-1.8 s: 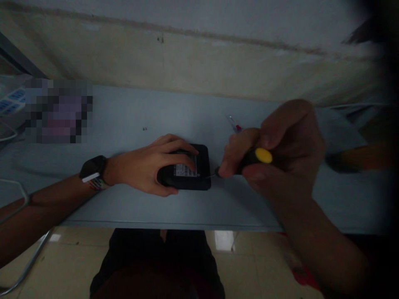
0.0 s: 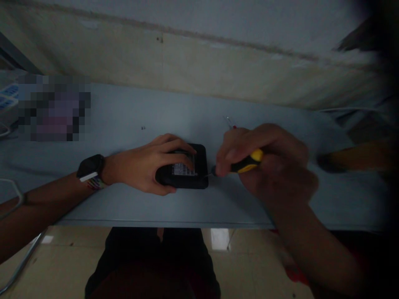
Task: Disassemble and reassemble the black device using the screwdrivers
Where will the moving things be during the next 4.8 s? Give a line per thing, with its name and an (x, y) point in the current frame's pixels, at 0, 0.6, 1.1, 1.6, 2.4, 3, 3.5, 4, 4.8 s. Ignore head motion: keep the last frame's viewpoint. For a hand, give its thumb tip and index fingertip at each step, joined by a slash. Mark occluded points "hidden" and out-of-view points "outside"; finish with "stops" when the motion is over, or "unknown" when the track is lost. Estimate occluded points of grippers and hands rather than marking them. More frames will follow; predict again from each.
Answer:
black and yellow screwdriver: (232, 166) (225, 174) (237, 168) (231, 172) (235, 173) (222, 166) (241, 148) (242, 144) (239, 146)
right hand: (272, 149)/(233, 164) (230, 174)/(230, 156) (252, 176)/(246, 144) (258, 157)/(218, 169) (253, 174)/(227, 162) (228, 167)/(208, 150) (261, 131)/(248, 118) (261, 114)/(243, 113) (242, 127)/(250, 114)

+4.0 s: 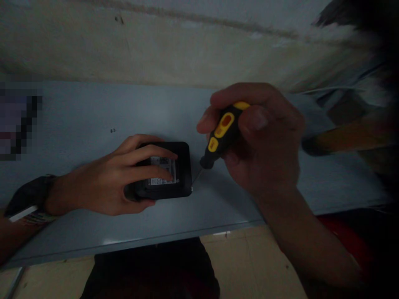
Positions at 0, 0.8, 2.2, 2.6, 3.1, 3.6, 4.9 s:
black and yellow screwdriver: (214, 146) (211, 149) (199, 187) hidden hidden hidden hidden
right hand: (233, 103)/(209, 103) (212, 123)/(219, 104) (202, 188)/(179, 184) unknown

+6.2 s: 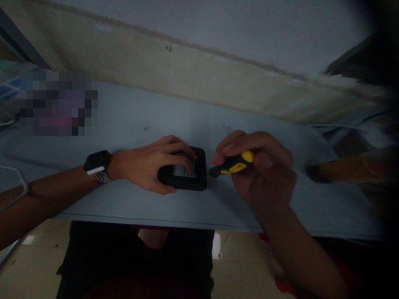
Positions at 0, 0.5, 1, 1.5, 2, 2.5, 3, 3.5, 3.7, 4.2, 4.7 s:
black and yellow screwdriver: (224, 168) (223, 168) (227, 163) (241, 160) (217, 148) (210, 156) stops
blue and red handled screwdriver: (230, 131) (230, 131) (230, 131) (230, 131) (230, 131) (240, 134) (229, 194) hidden hidden hidden hidden
black device cover with label: (183, 168) (183, 168) (183, 168) (183, 168) (186, 159) (184, 158) (183, 160) (184, 161) (184, 159) (182, 157) (182, 157)
black device body with green circuit board: (183, 174) (183, 174) (183, 174) (183, 174) (185, 165) (184, 165) (183, 166) (184, 167) (184, 166) (181, 161) (181, 161)
left hand: (174, 191)/(190, 174) (174, 191)/(191, 175) (174, 190)/(191, 175) (176, 191)/(191, 175) (178, 184)/(193, 165) (176, 155)/(188, 146) (167, 181)/(192, 157) (170, 179)/(191, 158) (170, 178)/(190, 158) (170, 177)/(190, 159) (169, 173)/(189, 158)
right hand: (253, 150)/(224, 154) (230, 167)/(236, 151) (252, 146)/(234, 137) (260, 130)/(238, 129) (203, 138)/(203, 138) (230, 132)/(231, 132) (215, 152)/(211, 145) (187, 191)/(181, 192) (186, 191)/(181, 190) (175, 189)/(170, 186) (169, 184)/(167, 182)

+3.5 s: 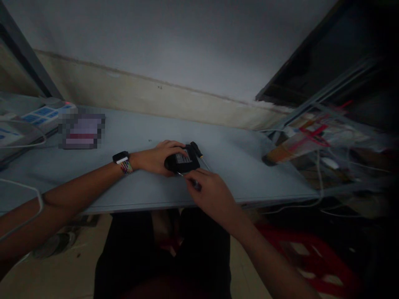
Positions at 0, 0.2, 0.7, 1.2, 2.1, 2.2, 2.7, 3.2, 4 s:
right hand: (189, 179)/(184, 181) (188, 179)/(184, 181) (182, 174)/(177, 177) (178, 172)/(174, 175) (189, 176)/(185, 178) (188, 179)/(183, 180) (187, 187)/(182, 183) (191, 183)/(184, 181) (194, 183)/(187, 181)

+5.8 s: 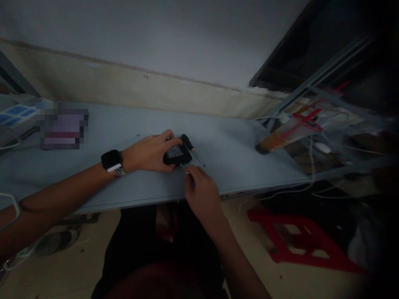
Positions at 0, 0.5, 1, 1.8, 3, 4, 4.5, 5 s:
blue and red handled screwdriver: (189, 174) (195, 173) (191, 171) (206, 175) (196, 148) (192, 157) (188, 156) (189, 152)
black device cover with label: (176, 151) (176, 151) (177, 152) (174, 155) (172, 162) (175, 161) (177, 162) (175, 156)
left hand: (172, 164)/(181, 145) (172, 163)/(175, 148) (173, 164)/(175, 150) (167, 167)/(173, 153) (175, 173)/(185, 152) (174, 172)/(187, 149) (176, 174)/(188, 151) (176, 169)/(186, 147)
right hand: (189, 175)/(183, 173) (195, 173)/(188, 171) (191, 169)/(186, 170) (201, 175)/(196, 174) (191, 151)/(188, 157) (191, 157)/(191, 160) (190, 159)/(188, 161) (190, 154)/(191, 157)

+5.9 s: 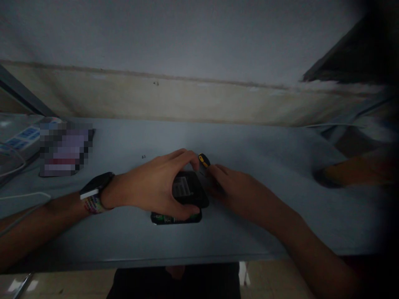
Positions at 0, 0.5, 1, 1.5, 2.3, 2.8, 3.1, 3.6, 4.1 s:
blue and red handled screwdriver: (213, 182) (216, 185) (219, 188) (222, 191) stops
black device cover with label: (185, 188) (185, 188) (182, 177) (185, 154) (178, 145) (180, 146) (205, 122) (218, 126) (217, 125)
left hand: (191, 207)/(199, 171) (195, 210)/(200, 167) (191, 186)/(201, 176) (172, 140)/(190, 150) (166, 139)/(179, 145) (165, 136)/(178, 147) (164, 137)/(176, 150) (180, 141)/(184, 140) (161, 139)/(161, 139)
right hand: (213, 184)/(205, 178) (194, 199)/(186, 185) (201, 190)/(186, 181) (192, 157)/(198, 162) (182, 141)/(180, 135) (183, 142)/(182, 137) (209, 123)/(212, 123) (221, 122)/(227, 127) (221, 124)/(226, 126)

